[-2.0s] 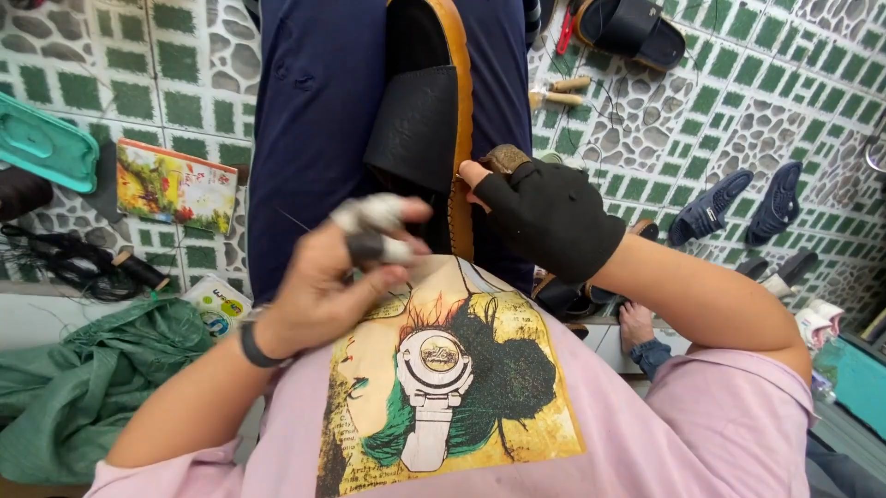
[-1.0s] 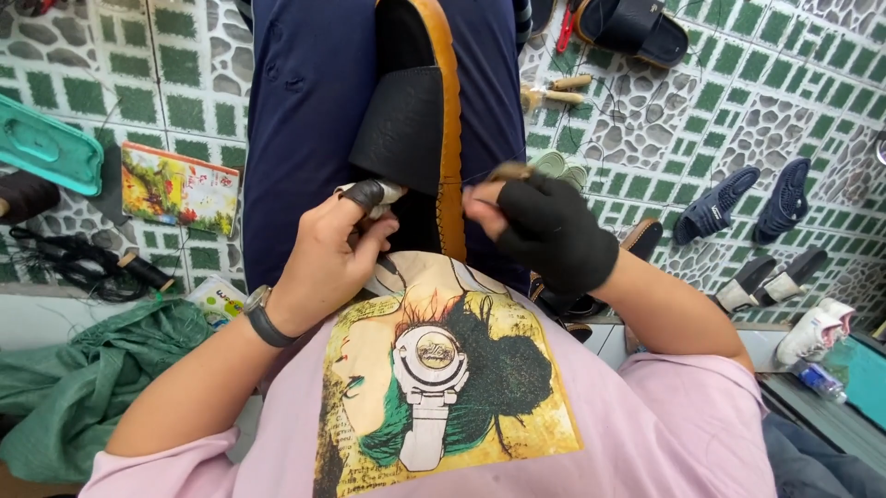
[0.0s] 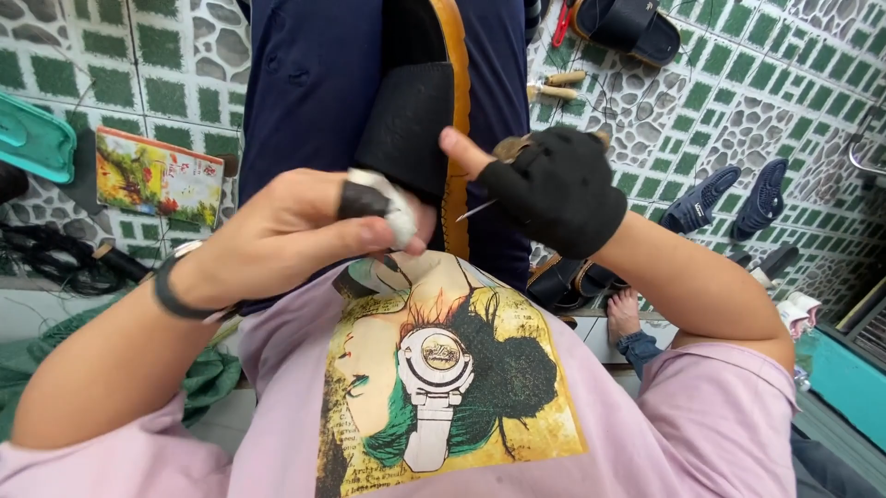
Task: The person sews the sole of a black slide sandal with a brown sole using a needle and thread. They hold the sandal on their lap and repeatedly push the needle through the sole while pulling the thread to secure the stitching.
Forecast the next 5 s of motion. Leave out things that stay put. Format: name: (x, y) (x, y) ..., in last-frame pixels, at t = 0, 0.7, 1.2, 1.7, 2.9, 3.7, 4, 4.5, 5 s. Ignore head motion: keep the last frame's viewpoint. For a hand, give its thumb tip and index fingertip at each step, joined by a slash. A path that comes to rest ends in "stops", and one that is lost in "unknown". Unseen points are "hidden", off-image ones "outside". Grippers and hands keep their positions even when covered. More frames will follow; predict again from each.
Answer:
black slide sandal with brown sole: (418, 122) (433, 116) (421, 121) (422, 117) (420, 121) (420, 121) (420, 121) (420, 121) (437, 118)
wooden-handled stitching needle: (523, 183) (522, 180) (503, 179) (545, 175) (849, 244) (524, 166) (532, 181) (515, 175) (530, 162)
black sewing thread: (441, 145) (296, 115) hidden hidden (503, 170) (328, 179) (369, 222) (321, 154) hidden
left hand: (391, 230)/(406, 256) (457, 213)/(445, 53) (402, 272)/(431, 257) (429, 195)/(415, 168) (220, 169)/(204, 150) (287, 179)/(284, 152) (310, 281)/(268, 298) (193, 84)/(153, 54) (465, 207)/(466, 41)
right hand: (506, 151)/(447, 143) (505, 175)/(460, 152) (477, 182)/(457, 155) (523, 184)/(476, 141) (742, 271)/(753, 219) (515, 133)/(446, 126) (527, 143)/(445, 136) (492, 172)/(464, 138) (515, 156)/(464, 143)

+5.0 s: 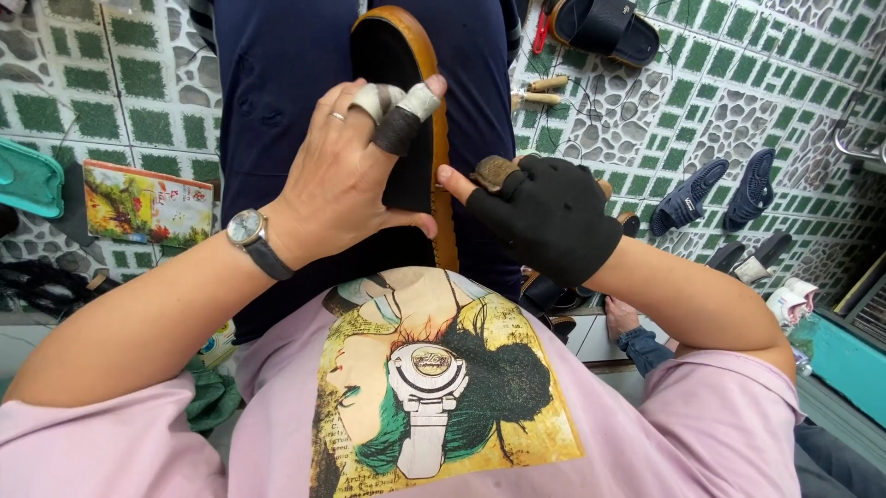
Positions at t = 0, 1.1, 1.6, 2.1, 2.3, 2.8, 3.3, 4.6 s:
wooden-handled stitching needle: (507, 188) (522, 198) (494, 204) (511, 203) (518, 202) (498, 196) (482, 195) (490, 199)
black sewing thread: hidden hidden (439, 204) (486, 182) (347, 205) (294, 177) hidden hidden
left hand: (447, 235)/(434, 83) (414, 217)/(402, 194) (388, 236)/(381, 224) (145, 202)/(112, 130) (347, 210)/(302, 235) (228, 125)/(193, 110) (439, 215)/(387, 110) (411, 240)/(399, 230)
right hand: (493, 182)/(441, 175) (509, 216)/(481, 167) (467, 221)/(459, 194) unknown

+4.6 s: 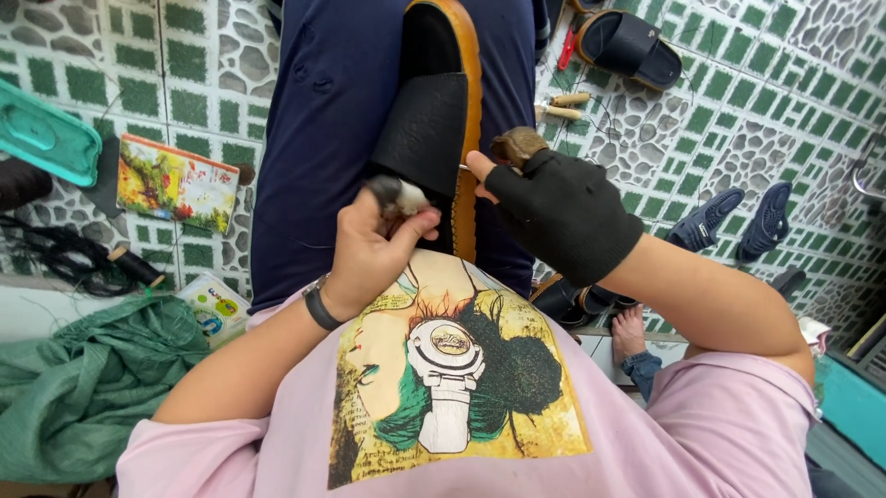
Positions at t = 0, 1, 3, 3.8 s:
wooden-handled stitching needle: (512, 177) (506, 155) (519, 167) (521, 171)
black sewing thread: hidden hidden (373, 158) (335, 120)
left hand: (432, 213)/(422, 202) (415, 211)/(416, 192) (369, 162)/(336, 179) (310, 78)/(271, 36)
right hand: (489, 195)/(488, 153) (488, 180)/(473, 163) (492, 174)/(479, 103) (501, 169)/(477, 134)

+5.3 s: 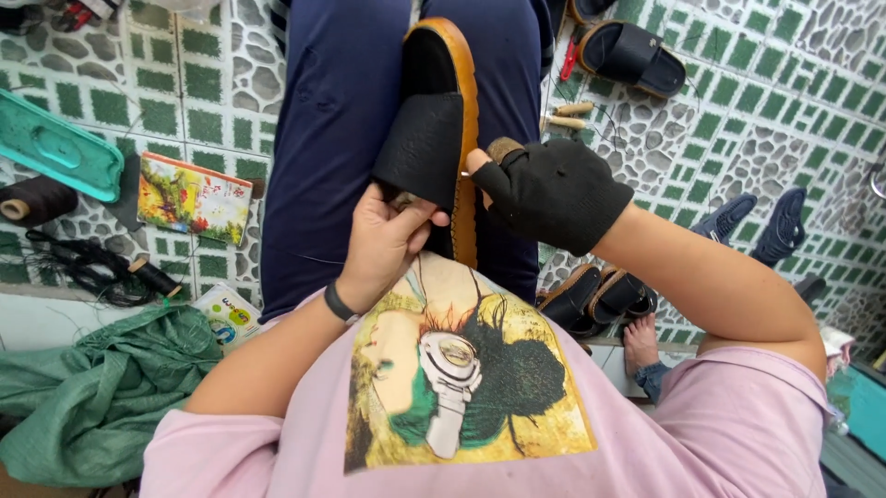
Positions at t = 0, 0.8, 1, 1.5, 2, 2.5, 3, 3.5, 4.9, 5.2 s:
wooden-handled stitching needle: (504, 174) (534, 196) (536, 190) (763, 121) (526, 170) (523, 176) (509, 171) (518, 162) (804, 205) (532, 172)
black sewing thread: (321, 261) (487, 191) (481, 189) (350, 163) (356, 165) (330, 208) (305, 250) hidden (502, 164) hidden
left hand: (435, 198)/(420, 185) (417, 226)/(409, 205) (401, 220)/(399, 194) (267, 169)/(210, 114) (301, 119)/(313, 143) (471, 213)/(458, 84) (401, 247)/(429, 227) (440, 201)/(429, 185) (160, 171)/(147, 102) (366, 199)/(343, 224)
right hand: (481, 182)/(466, 141) (496, 209)/(485, 202) (508, 217)/(501, 209) (734, 123)/(729, 75) (494, 143)/(458, 126) (513, 173)/(471, 150) (486, 182)/(474, 140) (504, 172)/(471, 142) (859, 234)/(855, 200) (491, 152)/(474, 123)

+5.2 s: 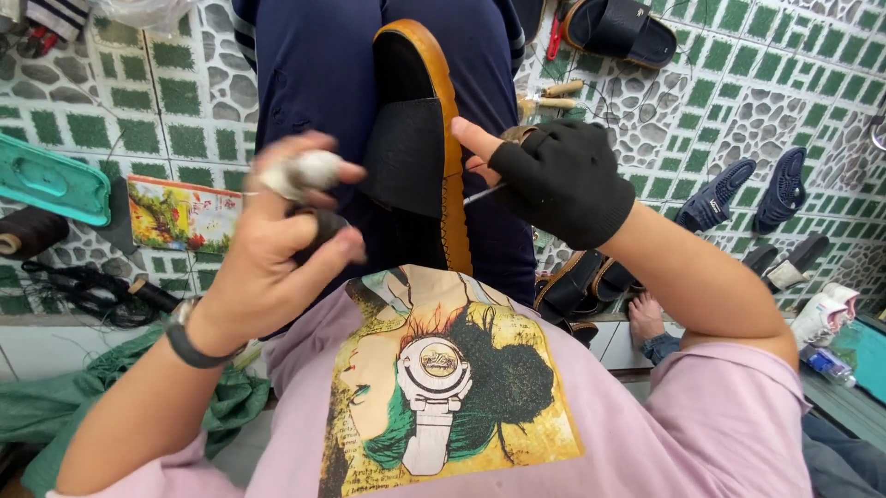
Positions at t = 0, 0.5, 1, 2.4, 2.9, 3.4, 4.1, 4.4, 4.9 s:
black slide sandal with brown sole: (415, 152) (415, 152) (429, 139) (410, 151) (414, 153) (414, 146) (414, 146) (418, 156) (416, 142)
wooden-handled stitching needle: (521, 174) (505, 172) (521, 158) (637, 128) (517, 189) (796, 72) (508, 167) (504, 175) (502, 156)
black sewing thread: hidden hidden hidden (503, 150) (464, 180) (501, 144) (308, 167) (336, 185) (379, 211)
left hand: (352, 225)/(330, 250) (353, 186)/(322, 97) (457, 227)/(467, 74) (427, 209)/(410, 189) (386, 236)/(388, 218) (165, 209)/(141, 130) (259, 151)/(255, 150) (432, 234)/(434, 104) (368, 249)/(355, 244)
right hand: (477, 156)/(457, 130) (507, 171)/(457, 155) (493, 163)/(456, 142) (574, 170)/(531, 136) (488, 193)/(482, 182) (760, 65)/(782, 13) (474, 172)/(449, 139) (505, 170)/(456, 156) (463, 177)/(462, 152)

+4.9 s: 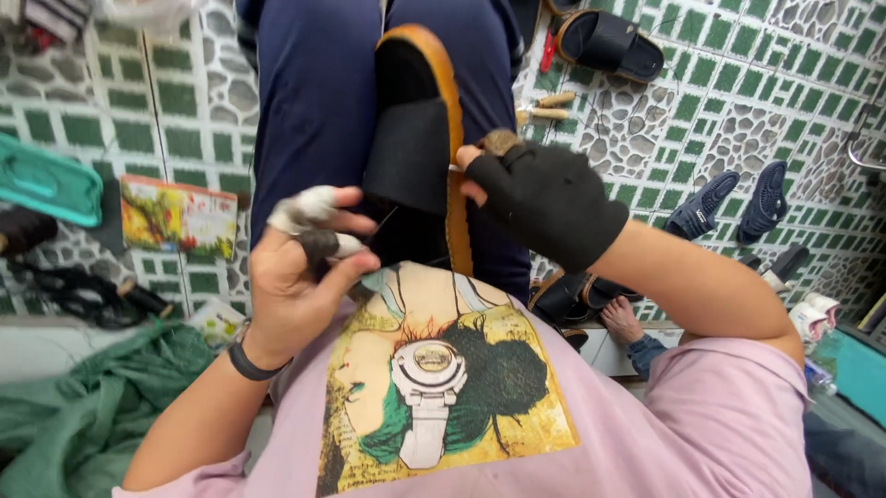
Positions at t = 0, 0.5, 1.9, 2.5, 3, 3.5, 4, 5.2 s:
wooden-handled stitching needle: (501, 169) (496, 164) (592, 150) (513, 180) (522, 175) (496, 176) (502, 175) (582, 198)
black sewing thread: (385, 219) hidden (473, 156) (317, 187) hidden hidden hidden (490, 189)
left hand: (375, 255)/(362, 250) (427, 214)/(410, 206) (355, 219)/(312, 191) (262, 152)/(243, 131) (455, 237)/(475, 98) (429, 222)/(421, 125) (422, 235)/(411, 220) (387, 241)/(392, 226)
right hand: (464, 188)/(463, 164) (465, 187)/(469, 168) (617, 166)/(601, 122) (492, 184)/(471, 149) (511, 170)/(463, 155) (469, 181)/(459, 164) (477, 188)/(459, 148) (570, 192)/(546, 176)

